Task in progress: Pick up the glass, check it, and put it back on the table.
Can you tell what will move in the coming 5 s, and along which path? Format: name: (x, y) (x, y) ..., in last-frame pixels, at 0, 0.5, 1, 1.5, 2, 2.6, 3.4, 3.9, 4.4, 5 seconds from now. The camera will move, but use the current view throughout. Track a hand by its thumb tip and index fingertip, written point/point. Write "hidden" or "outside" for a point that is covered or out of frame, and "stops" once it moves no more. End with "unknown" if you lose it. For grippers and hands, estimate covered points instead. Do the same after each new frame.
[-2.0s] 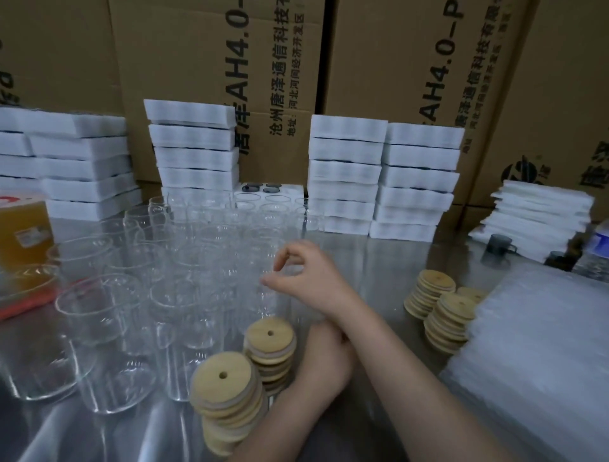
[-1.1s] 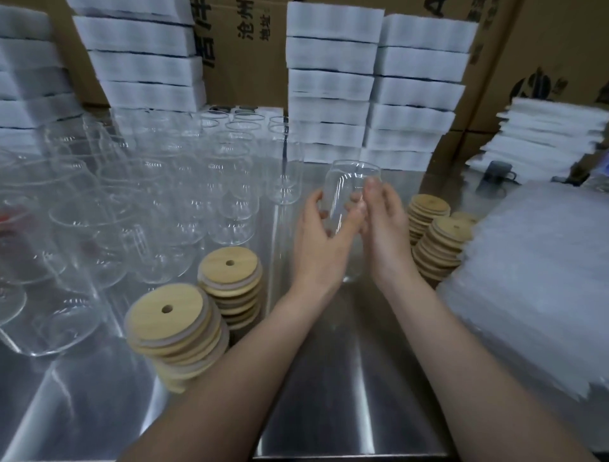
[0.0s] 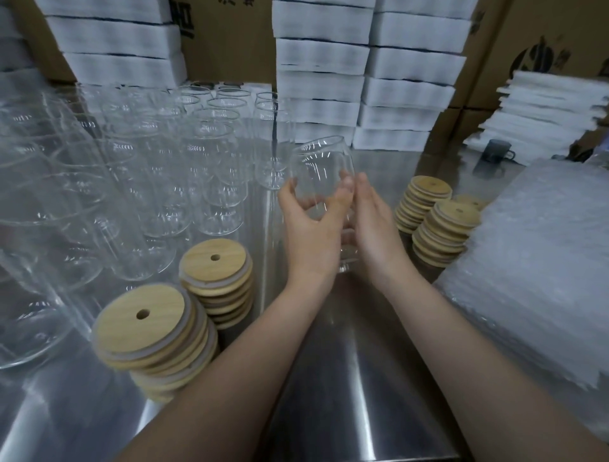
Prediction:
clear drinking glass: (327, 202) (328, 207) (322, 205) (328, 208) (327, 201) (331, 198) (330, 196) (334, 200) (329, 202) (346, 214)
left hand: (350, 178)/(301, 173) (286, 181)/(317, 183) (305, 180)/(294, 181) (287, 173)/(312, 180) (278, 189)/(296, 183) (315, 170)/(324, 178) (300, 183)/(311, 187) (322, 175)/(326, 186) (285, 182)/(311, 179) (363, 185)/(322, 156)
right hand: (356, 173)/(335, 175) (351, 179)/(321, 196) (345, 176)/(321, 189) (343, 188)/(332, 198) (358, 170)/(304, 193) (350, 184)/(340, 193) (360, 171)/(323, 181) (360, 180)/(343, 187) (362, 170)/(324, 182) (354, 162)/(331, 173)

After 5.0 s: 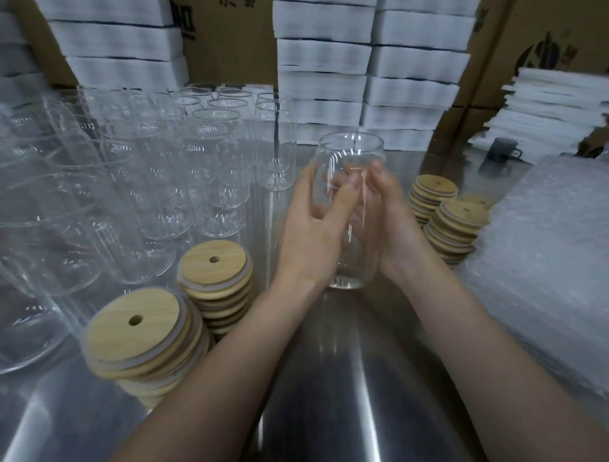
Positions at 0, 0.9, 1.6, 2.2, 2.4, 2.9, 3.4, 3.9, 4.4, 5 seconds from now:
clear drinking glass: (348, 210) (332, 203) (323, 191) (336, 198) (341, 204) (320, 195) (322, 188) (312, 195) (319, 196) (328, 199)
left hand: (366, 179)/(323, 150) (352, 239)/(330, 167) (362, 217)/(298, 163) (357, 226)/(311, 163) (356, 231)/(329, 168) (363, 193)/(300, 173) (308, 162)/(296, 174) (304, 169)/(306, 181) (282, 169)/(331, 182) (287, 177)/(342, 179)
right hand: (355, 155)/(333, 169) (366, 169)/(365, 170) (372, 157)/(353, 135) (338, 199)/(361, 163) (358, 177)/(380, 171) (387, 155)/(378, 154) (321, 248)/(318, 164) (346, 189)/(325, 156) (333, 245)/(322, 161) (345, 178)/(346, 163)

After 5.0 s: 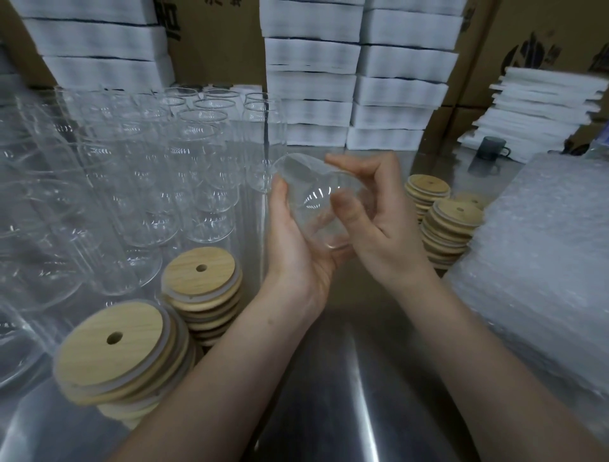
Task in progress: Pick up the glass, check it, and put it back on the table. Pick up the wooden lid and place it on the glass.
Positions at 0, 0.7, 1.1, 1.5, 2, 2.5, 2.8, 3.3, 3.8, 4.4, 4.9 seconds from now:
clear drinking glass: (322, 200) (324, 185) (323, 196) (324, 200) (313, 194) (307, 191) (307, 190) (288, 192) stops
round wooden lid: (427, 185) (427, 185) (427, 185) (431, 179) (400, 158) (361, 199) (359, 197) (358, 191) (374, 189) (368, 179) (349, 178)
left hand: (279, 178)/(336, 179) (330, 187)/(280, 139) (340, 210)/(284, 162) (347, 222)/(297, 171) (332, 218)/(285, 170) (287, 222)/(281, 174) (316, 222)/(275, 168) (314, 218)/(247, 175) (333, 209)/(335, 157) (355, 218)/(378, 170) (326, 179)/(328, 163)
right hand: (339, 179)/(339, 162) (343, 178)/(341, 150) (361, 183)/(345, 171) (402, 202)/(413, 182) (410, 180)/(399, 148) (381, 206)/(373, 176) (339, 193)/(358, 174) (372, 169)/(337, 183) (359, 171)/(365, 165) (386, 158)/(364, 157) (336, 175)/(342, 145)

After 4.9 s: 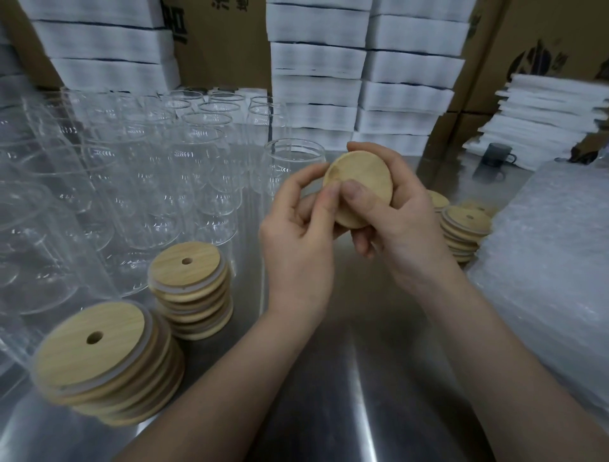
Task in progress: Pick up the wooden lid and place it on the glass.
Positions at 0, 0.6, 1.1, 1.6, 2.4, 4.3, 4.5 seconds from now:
clear drinking glass: (292, 200) (292, 200) (292, 200) (292, 200) (329, 197) (263, 200) (263, 200)
round wooden lid: (358, 189) (356, 190) (330, 201) (376, 171) (368, 168) (260, 143) (260, 143)
bubble wrap bag: (550, 246) (550, 246) (550, 246) (550, 246) (550, 246) hidden (482, 123)
left hand: (331, 186)/(333, 170) (348, 201)/(334, 159) (299, 178)/(315, 164) (312, 198)/(254, 153) (324, 241)/(303, 166) (296, 221)/(216, 186) (292, 213)/(210, 172)
right hand: (342, 182)/(348, 152) (369, 170)/(344, 153) (314, 231)/(323, 153) (388, 161)/(380, 141) (373, 176)/(372, 137) unknown

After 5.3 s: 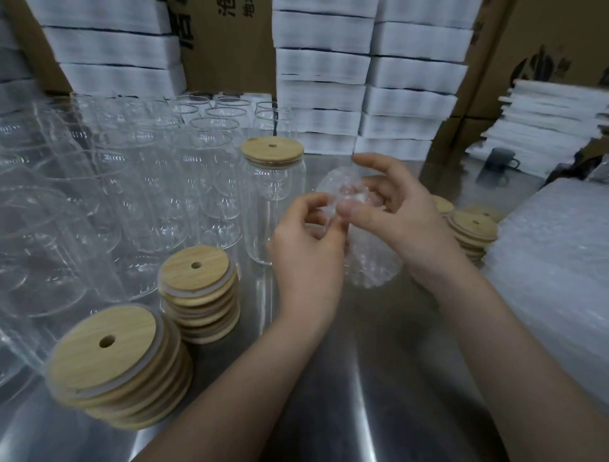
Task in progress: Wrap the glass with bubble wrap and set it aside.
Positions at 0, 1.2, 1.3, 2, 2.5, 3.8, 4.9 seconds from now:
clear drinking glass: (273, 205) (273, 205) (273, 205) (273, 205) (289, 171) (386, 182) (396, 176)
round wooden lid: (272, 149) (272, 149) (272, 149) (272, 149) (319, 116) (438, 121) (459, 124)
bubble wrap bag: (360, 229) (368, 227) (375, 229) (360, 242) hidden (350, 222) (360, 216)
left hand: (340, 212)/(336, 200) (343, 255)/(378, 213) (349, 256)/(387, 231) (359, 243)/(351, 220) (364, 238)/(351, 226) (337, 235)/(326, 165) (368, 236)/(306, 169)
right hand: (331, 204)/(353, 157) (404, 203)/(386, 180) (408, 201)/(393, 181) (330, 172)/(331, 101) (270, 162)/(321, 101) (426, 127)/(434, 116) (406, 143)/(456, 127)

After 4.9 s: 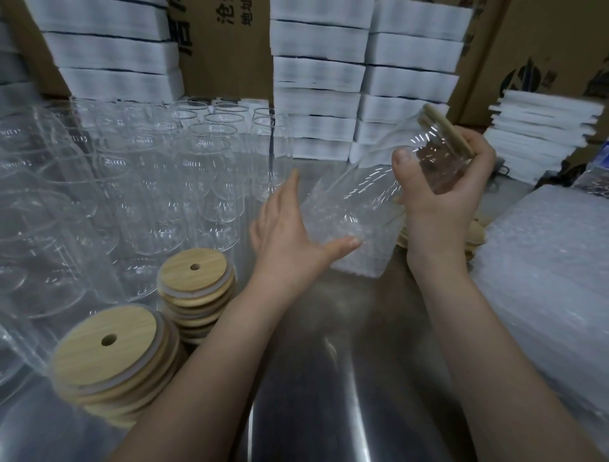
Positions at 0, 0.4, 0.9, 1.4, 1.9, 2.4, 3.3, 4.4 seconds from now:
clear drinking glass: (388, 181) (374, 191) (373, 188) (370, 184) (351, 207) (343, 219) (337, 229) (336, 233)
round wooden lid: (447, 132) (410, 135) (408, 128) (398, 126) (364, 148) (350, 159) (346, 172) (338, 176)
bubble wrap bag: (354, 219) (349, 222) (351, 208) (349, 197) (340, 211) (337, 222) stops
left hand: (362, 238)/(302, 173) (374, 226)/(336, 190) (352, 271)/(309, 181) (370, 241)/(331, 192) (364, 231)/(330, 194) (360, 234)/(323, 192) (345, 183)/(307, 161) (287, 178)/(301, 153)
right hand: (397, 150)/(445, 135) (365, 167)/(412, 130) (368, 166)/(412, 122) (357, 173)/(404, 124) (339, 195)/(371, 142) (344, 192)/(352, 155) (398, 208)/(365, 149) (378, 173)/(382, 159)

